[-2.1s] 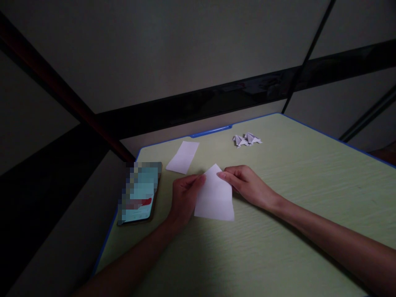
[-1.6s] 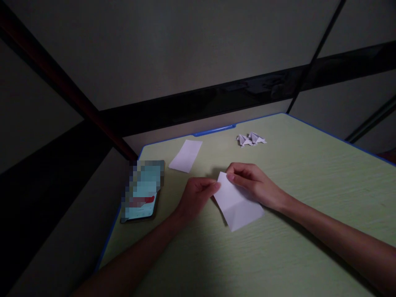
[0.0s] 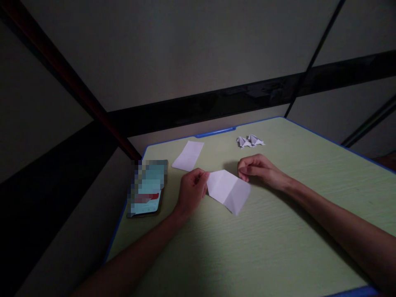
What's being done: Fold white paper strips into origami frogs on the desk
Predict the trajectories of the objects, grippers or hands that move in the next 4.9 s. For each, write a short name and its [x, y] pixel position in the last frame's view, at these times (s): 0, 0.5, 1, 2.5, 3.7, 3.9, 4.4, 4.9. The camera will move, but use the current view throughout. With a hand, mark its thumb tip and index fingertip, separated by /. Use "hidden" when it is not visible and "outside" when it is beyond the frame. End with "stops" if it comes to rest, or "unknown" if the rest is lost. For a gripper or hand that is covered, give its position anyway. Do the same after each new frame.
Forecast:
white paper being folded: [228, 191] [231, 168] [226, 177] [228, 183] [218, 179] [218, 178] [222, 187] [223, 188]
left hand: [211, 174]/[208, 187] [211, 173]/[214, 182] [216, 175]/[212, 187] [217, 185]/[235, 178] [214, 172]/[213, 183] [214, 172]/[214, 182] [211, 171]/[212, 180] [210, 170]/[212, 174]
right hand: [238, 173]/[242, 179] [237, 162]/[242, 150] [231, 169]/[235, 160] [231, 167]/[235, 166] [223, 183]/[221, 173] [221, 184]/[219, 170] [231, 184]/[216, 176] [233, 189]/[217, 185]

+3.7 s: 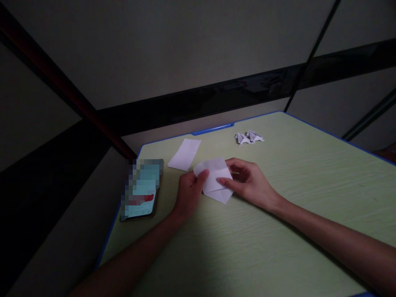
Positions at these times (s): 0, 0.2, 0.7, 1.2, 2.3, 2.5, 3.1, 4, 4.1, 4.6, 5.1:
white paper being folded: [215, 179] [214, 177] [219, 188] [219, 188] [214, 183] [212, 183] [213, 184] [212, 178] [213, 178] [216, 194] [216, 201]
left hand: [210, 171]/[209, 183] [209, 171]/[210, 182] [207, 170]/[209, 179] [206, 170]/[208, 173] [207, 171]/[209, 178] [206, 172]/[206, 179] [209, 171]/[209, 177] [205, 168]/[206, 174] [206, 169]/[206, 175] [215, 175]/[208, 187] [219, 181]/[215, 192]
right hand: [219, 183]/[217, 172] [218, 184]/[216, 169] [228, 184]/[211, 175] [230, 189]/[214, 186] [224, 184]/[207, 173] [223, 185]/[207, 174] [221, 184]/[204, 174] [227, 182]/[212, 174] [223, 186]/[212, 172] [216, 190]/[227, 195] [220, 189]/[219, 173]

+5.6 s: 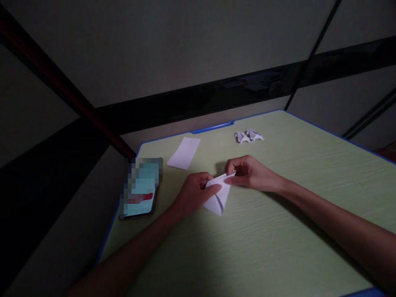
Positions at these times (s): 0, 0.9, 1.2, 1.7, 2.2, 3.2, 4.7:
white paper being folded: [218, 194] [218, 191] [219, 189] [220, 182] [221, 181] [220, 185] [221, 189]
left hand: [221, 186]/[217, 191] [223, 188]/[219, 191] [224, 190]/[221, 190] [227, 195]/[225, 190] [228, 196]/[227, 192] [230, 201]/[229, 202] [226, 191]/[229, 195]
right hand: [225, 184]/[232, 182] [223, 185]/[227, 187] [221, 181]/[227, 185] [224, 173]/[229, 179] [223, 172]/[228, 177] [221, 176]/[227, 182] [219, 180]/[227, 181]

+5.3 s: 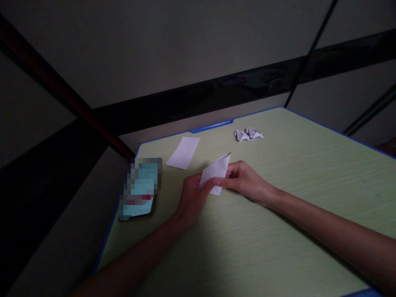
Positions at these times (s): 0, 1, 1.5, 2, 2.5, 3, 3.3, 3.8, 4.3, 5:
white paper being folded: [215, 174] [215, 176] [224, 184] [227, 188] [225, 186] [215, 176] [213, 174] [207, 170] [205, 168] [218, 166]
left hand: [221, 178]/[220, 186] [219, 177]/[223, 181] [229, 190]/[226, 200] [233, 196]/[228, 204] [231, 193]/[228, 204] [223, 182]/[224, 194] [221, 179]/[223, 192] [214, 174]/[219, 180] [212, 173]/[212, 182] [218, 180]/[225, 168]
right hand: [213, 185]/[215, 186] [217, 168]/[224, 173] [225, 157]/[232, 174] [226, 159]/[240, 176] [223, 162]/[228, 170] [218, 170]/[225, 181] [218, 171]/[222, 187] [216, 172]/[220, 189] [215, 176]/[227, 184] [220, 171]/[223, 168]

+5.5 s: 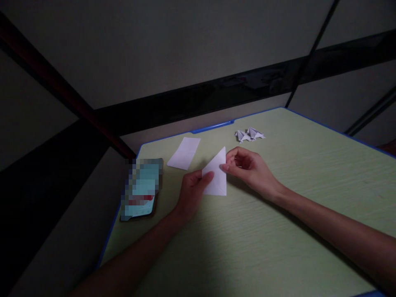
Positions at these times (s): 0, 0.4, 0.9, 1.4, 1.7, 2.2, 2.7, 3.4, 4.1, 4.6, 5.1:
white paper being folded: [216, 176] [215, 180] [213, 183] [211, 183] [211, 187] [209, 184] [208, 176] [223, 175] [220, 180] [219, 184] [220, 179]
left hand: [213, 173]/[216, 179] [213, 173]/[213, 180] [207, 171]/[207, 180] [207, 170]/[208, 177] [209, 171]/[212, 179] [207, 169]/[211, 175] [201, 164]/[207, 166] [218, 178]/[216, 165] [213, 174]/[213, 179] [214, 177]/[213, 183] [217, 175]/[215, 169]
right hand: [221, 169]/[228, 165] [223, 172]/[229, 179] [227, 181]/[213, 181] [224, 184]/[219, 184] [221, 186]/[220, 185] [222, 184]/[217, 181] [213, 187]/[220, 182] [222, 166]/[227, 168] [219, 177]/[222, 173] [218, 181]/[222, 181] [221, 171]/[222, 176]

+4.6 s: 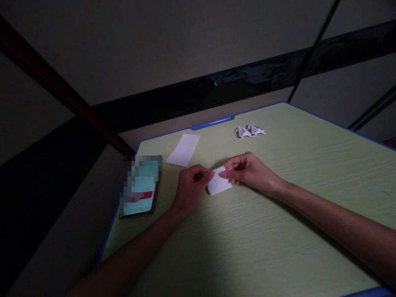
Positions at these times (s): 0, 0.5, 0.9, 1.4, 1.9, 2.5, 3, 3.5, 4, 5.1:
white paper being folded: [219, 181] [220, 175] [218, 176] [215, 178] [214, 176] [215, 174] [224, 177] [227, 185] [226, 191] [229, 174]
left hand: [215, 173]/[213, 180] [217, 172]/[215, 166] [214, 170]/[213, 175] [207, 165]/[201, 182] [207, 166]/[207, 176] [206, 164]/[204, 181] [214, 171]/[208, 183] [219, 175]/[214, 187] [219, 176]/[214, 187] [215, 169]/[216, 180]
right hand: [218, 178]/[223, 178] [221, 168]/[222, 172] [220, 171]/[222, 175] [216, 170]/[222, 176] [219, 169]/[223, 176] [216, 169]/[223, 176] [219, 172]/[226, 171] [219, 170]/[228, 180] [219, 172]/[227, 184] [224, 159]/[230, 169]

